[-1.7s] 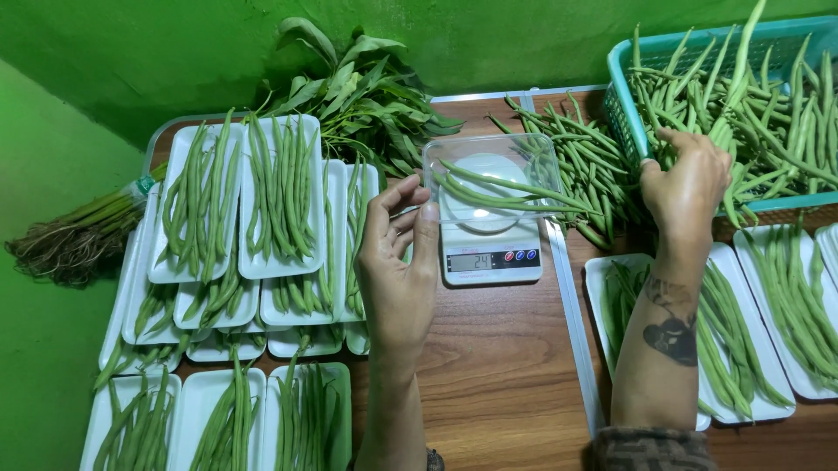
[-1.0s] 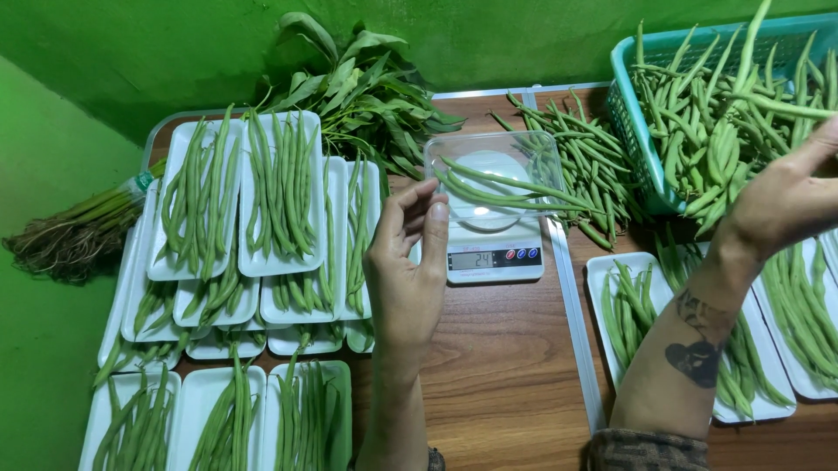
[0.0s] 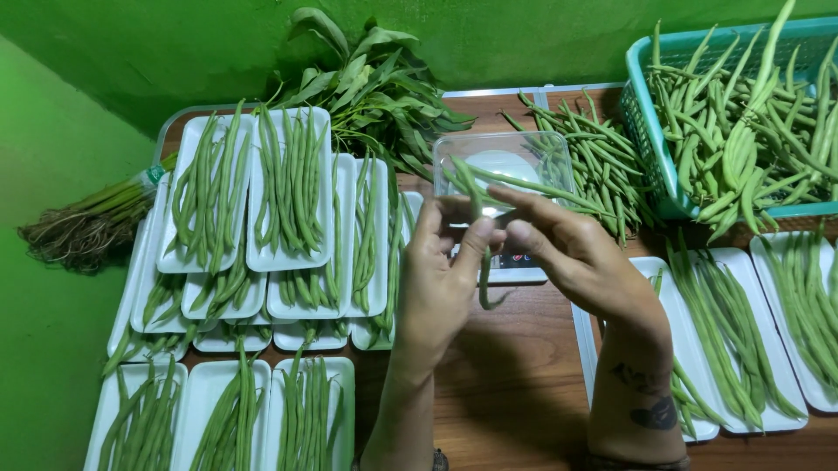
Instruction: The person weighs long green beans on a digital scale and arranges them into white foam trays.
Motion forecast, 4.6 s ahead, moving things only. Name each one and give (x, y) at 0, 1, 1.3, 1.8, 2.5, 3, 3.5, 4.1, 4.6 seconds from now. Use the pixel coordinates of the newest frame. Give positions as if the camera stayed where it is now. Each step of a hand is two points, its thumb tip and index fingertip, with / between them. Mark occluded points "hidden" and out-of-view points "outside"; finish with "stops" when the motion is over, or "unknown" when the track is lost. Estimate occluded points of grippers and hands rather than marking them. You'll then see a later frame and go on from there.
long green bean: (483, 229) (508, 190) hidden hidden hidden hidden hidden hidden hidden
long green bean: hidden hidden hidden (761, 120) (491, 225) (486, 244) (549, 196) (519, 182) (521, 182)
left hand: (490, 225)/(482, 213) (405, 202)/(400, 190) (416, 202)/(412, 187) (435, 208)/(435, 191) (418, 205)/(406, 183) (491, 224)/(492, 207) (474, 231)/(472, 229) (448, 210)/(442, 189) (459, 217)/(448, 189)
right hand: (508, 235)/(486, 199) (552, 173)/(555, 159) (636, 154)/(644, 131) (768, 133)/(782, 112) (553, 246)/(555, 220) (504, 240)/(500, 185) (602, 185)/(625, 156) (575, 166)/(588, 144) (737, 207)/(742, 179)

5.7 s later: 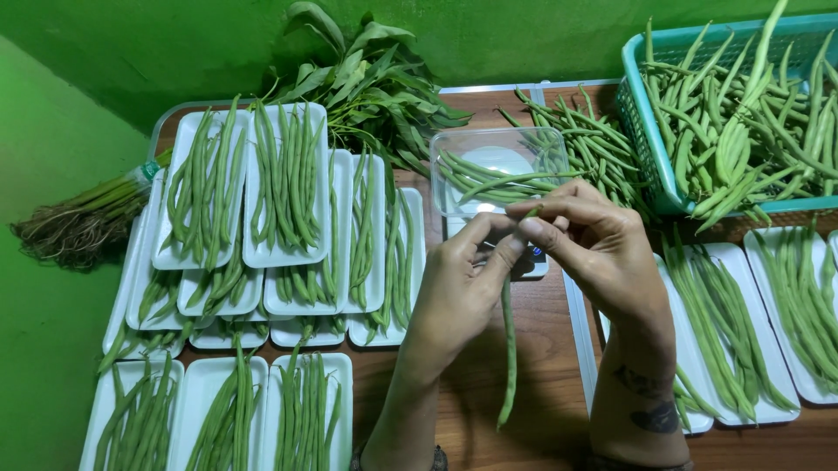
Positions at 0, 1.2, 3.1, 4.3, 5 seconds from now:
long green bean: (508, 321) (497, 176) hidden hidden hidden
long green bean: hidden hidden (788, 134) (504, 163) hidden
left hand: (528, 239)/(532, 232) (423, 193)/(427, 174) (446, 203)/(451, 183) (422, 197)/(403, 172) (437, 203)/(432, 181)
right hand: (526, 228)/(512, 213) (540, 189)/(534, 171) outside (550, 183)/(550, 177) (680, 186)/(680, 167)

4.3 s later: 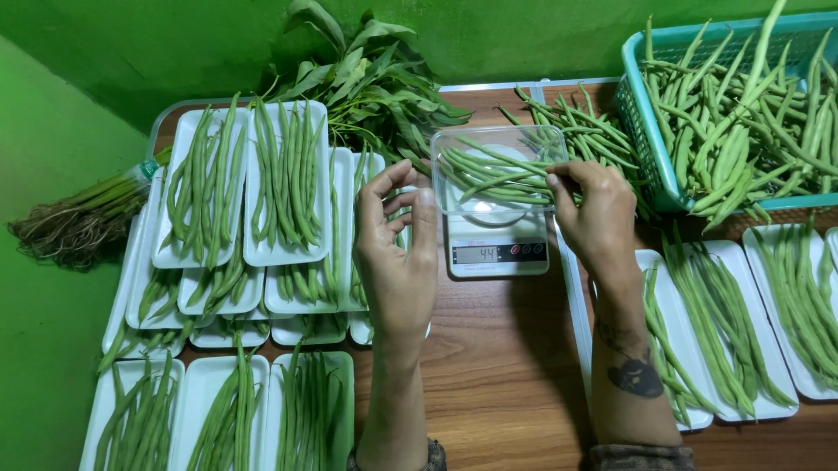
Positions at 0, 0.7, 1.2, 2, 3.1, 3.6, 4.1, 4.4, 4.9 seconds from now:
long green bean: hidden hidden (762, 120) (455, 211) (502, 173) (502, 173) hidden hidden hidden
long green bean: hidden hidden hidden hidden hidden hidden hidden (714, 177) (765, 122)
left hand: (423, 193)/(404, 168) (439, 199)/(434, 176) (453, 204)/(446, 180) (466, 206)/(460, 192) (411, 194)/(400, 169) (415, 196)/(406, 169) (419, 197)/(411, 172) (420, 197)/(416, 174) (446, 201)/(446, 179)
right hand: (550, 180)/(550, 174) (678, 182)/(678, 164) (822, 157)/(836, 143) (489, 268)/(476, 238) (636, 153)/(650, 122) (665, 179)/(692, 154) (690, 186)/(706, 175) (718, 184)/(716, 167) (833, 167)/outside

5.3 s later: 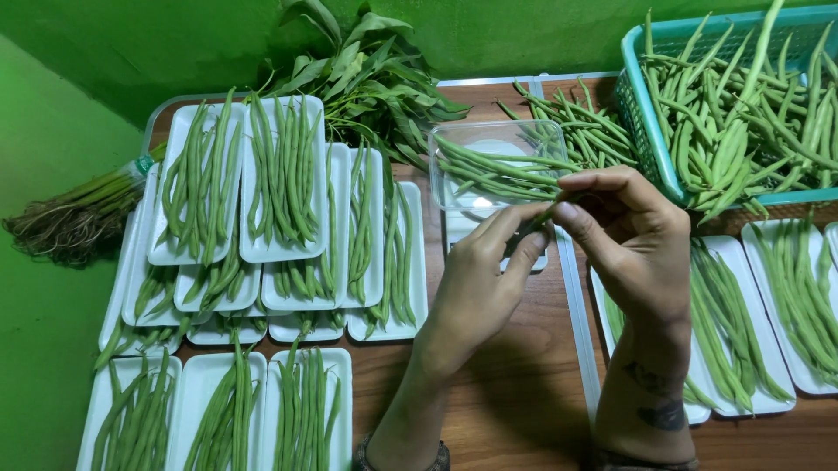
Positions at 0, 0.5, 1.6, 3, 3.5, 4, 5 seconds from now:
long green bean: (543, 216) (514, 150) hidden hidden hidden hidden hidden
white foam tray: hidden hidden hidden hidden hidden (761, 130) (435, 238)
left hand: (543, 238)/(550, 206) (419, 195)/(416, 170) (436, 197)/(434, 173) (434, 196)/(438, 176) (472, 209)/(477, 194) (480, 226)/(535, 224) (378, 242)/(470, 193)
right hand: (556, 210)/(564, 184) (570, 168)/(581, 139) (693, 155)/(697, 137) unknown

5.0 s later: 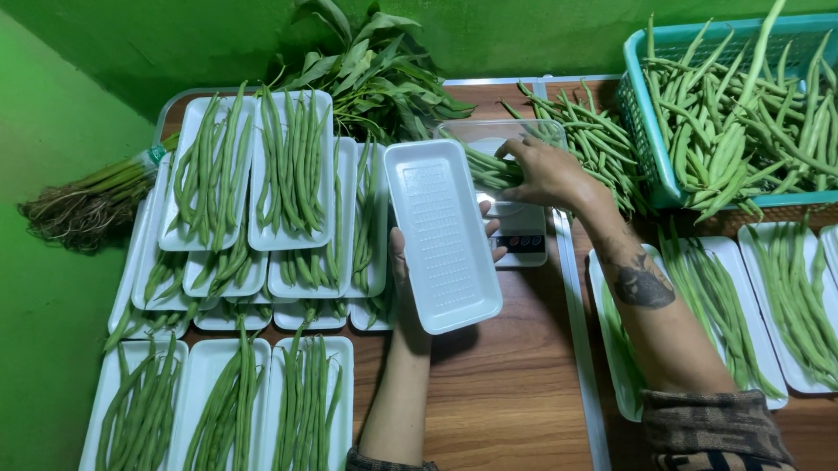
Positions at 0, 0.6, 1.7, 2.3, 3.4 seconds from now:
bunch of green beans: (504, 170) (557, 128) (513, 233) (514, 261) (501, 244)
white foam tray: (441, 235) (444, 229) (513, 245) (514, 273) (508, 250)
left hand: (385, 239)/(478, 192) (404, 236)/(475, 202) (420, 232)/(483, 206) (482, 255)/(507, 227) (491, 257)/(500, 230)
right hand: (502, 198)/(502, 158) (543, 169)/(555, 130) (541, 214)/(524, 190) (531, 214)/(521, 190) (522, 253)/(530, 222)

